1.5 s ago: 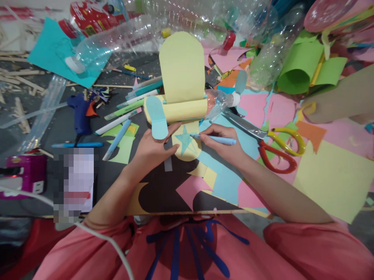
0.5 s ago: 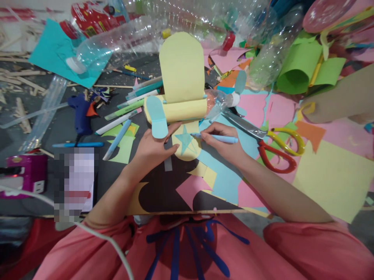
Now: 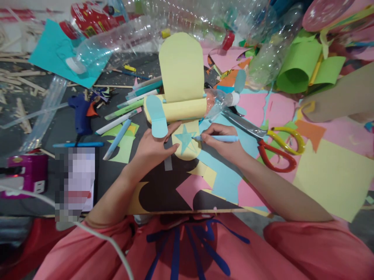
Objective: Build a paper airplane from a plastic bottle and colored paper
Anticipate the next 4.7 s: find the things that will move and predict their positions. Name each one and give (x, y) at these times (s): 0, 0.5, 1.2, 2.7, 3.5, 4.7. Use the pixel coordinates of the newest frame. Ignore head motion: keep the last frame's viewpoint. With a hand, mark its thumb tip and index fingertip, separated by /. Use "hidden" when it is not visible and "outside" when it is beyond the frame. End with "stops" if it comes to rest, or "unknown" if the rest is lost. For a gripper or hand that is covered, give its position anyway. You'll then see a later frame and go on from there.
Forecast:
right hand: (200, 136)/(205, 141) (200, 135)/(205, 141) (201, 134)/(205, 140) (199, 136)/(206, 142) (197, 143)/(202, 148) (200, 140)/(204, 145)

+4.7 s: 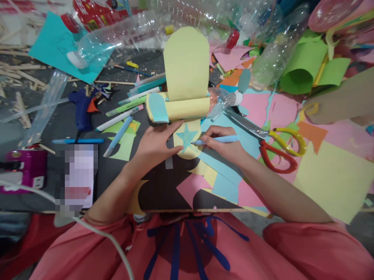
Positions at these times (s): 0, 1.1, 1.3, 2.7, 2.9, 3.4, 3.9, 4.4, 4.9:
right hand: (201, 139)/(206, 144) (202, 141)/(205, 146) (203, 141)/(206, 147) (196, 138)/(199, 144) (197, 139)/(199, 144) (197, 141)/(201, 149) (198, 141)/(200, 148) (199, 139)/(201, 146) (199, 144)/(204, 152)

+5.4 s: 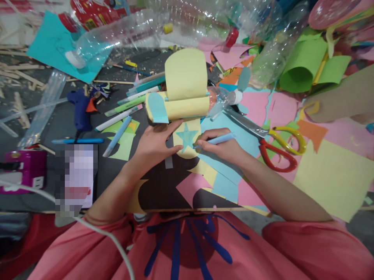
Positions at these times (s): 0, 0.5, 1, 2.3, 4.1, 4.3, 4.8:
plastic bottle airplane with yellow paper wings: (188, 107) (188, 107) (188, 107) (192, 37) (182, 91) (182, 96) (183, 105)
light blue marker: (217, 140) (218, 139) (218, 139) hidden (235, 137) stops
left hand: (179, 144)/(180, 122) (178, 144)/(180, 122) (179, 144)/(180, 123) (188, 155)/(179, 111) (166, 123)/(174, 111) (171, 125)/(175, 115) (174, 131)/(177, 115)
right hand: (196, 142)/(201, 150) (198, 140)/(204, 148) (199, 142)/(207, 149) (186, 92)/(196, 87) (224, 130)/(201, 120) (221, 130)/(200, 131) (214, 136)/(198, 143)

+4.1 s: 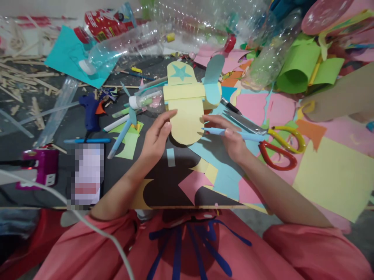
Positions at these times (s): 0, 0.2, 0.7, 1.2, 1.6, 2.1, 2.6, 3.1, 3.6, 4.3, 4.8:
plastic bottle airplane with yellow paper wings: (183, 93) (183, 98) (185, 106) (186, 108) (188, 111) stops
light blue marker: (234, 135) (235, 133) (234, 136) (232, 143) (229, 141) (214, 137) (199, 137) (199, 137) (201, 136) (207, 136) (210, 137)
left hand: (169, 123)/(176, 112) (173, 124)/(177, 115) (176, 131)/(179, 116) (178, 133)/(181, 122) (178, 134)/(182, 127) (182, 142)/(182, 128) stops
right hand: (223, 128)/(202, 120) (220, 128)/(201, 130) (214, 134)/(200, 142) (215, 139)/(197, 133) (213, 138)/(196, 134) (198, 140)/(198, 138) (184, 137)/(187, 137) (185, 138)/(186, 139) (188, 137)/(189, 138) (196, 136)/(200, 140) (198, 136)/(204, 141)

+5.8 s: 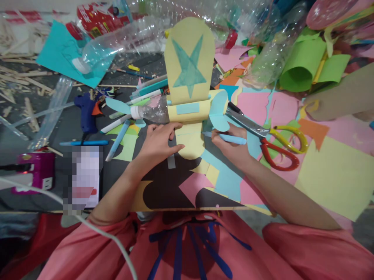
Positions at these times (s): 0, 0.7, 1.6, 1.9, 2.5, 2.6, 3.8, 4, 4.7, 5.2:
light blue marker: (226, 138) (227, 138) (226, 139) (227, 140) (225, 142) (224, 143) (211, 158) (210, 158) (207, 161) (208, 140)
right hand: (215, 137)/(218, 143) (209, 137)/(214, 140) (208, 136)/(212, 139) (210, 137)/(215, 140) (207, 139)/(212, 144) (205, 139)/(209, 146) (195, 153)/(197, 159) (193, 155)/(194, 160) (190, 160)/(189, 163) (199, 141)/(191, 131)

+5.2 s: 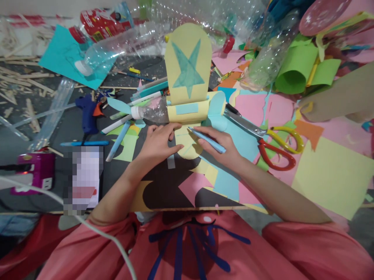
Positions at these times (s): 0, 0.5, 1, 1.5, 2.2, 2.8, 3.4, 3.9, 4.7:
light blue marker: (207, 140) (206, 138) (205, 139) (205, 141) (205, 148) (205, 156) (205, 159) (208, 156) (207, 137)
left hand: (181, 145)/(179, 130) (181, 145)/(179, 130) (180, 145)/(179, 130) (181, 145)/(179, 130) (177, 139)/(181, 129) stops
right hand: (198, 141)/(190, 132) (197, 139)/(192, 133) (196, 140)/(190, 133) (196, 142)/(190, 138) (195, 149)/(190, 149) (194, 158)/(191, 159) (194, 160)/(191, 163) (197, 157)/(194, 160) (197, 137)/(191, 132)

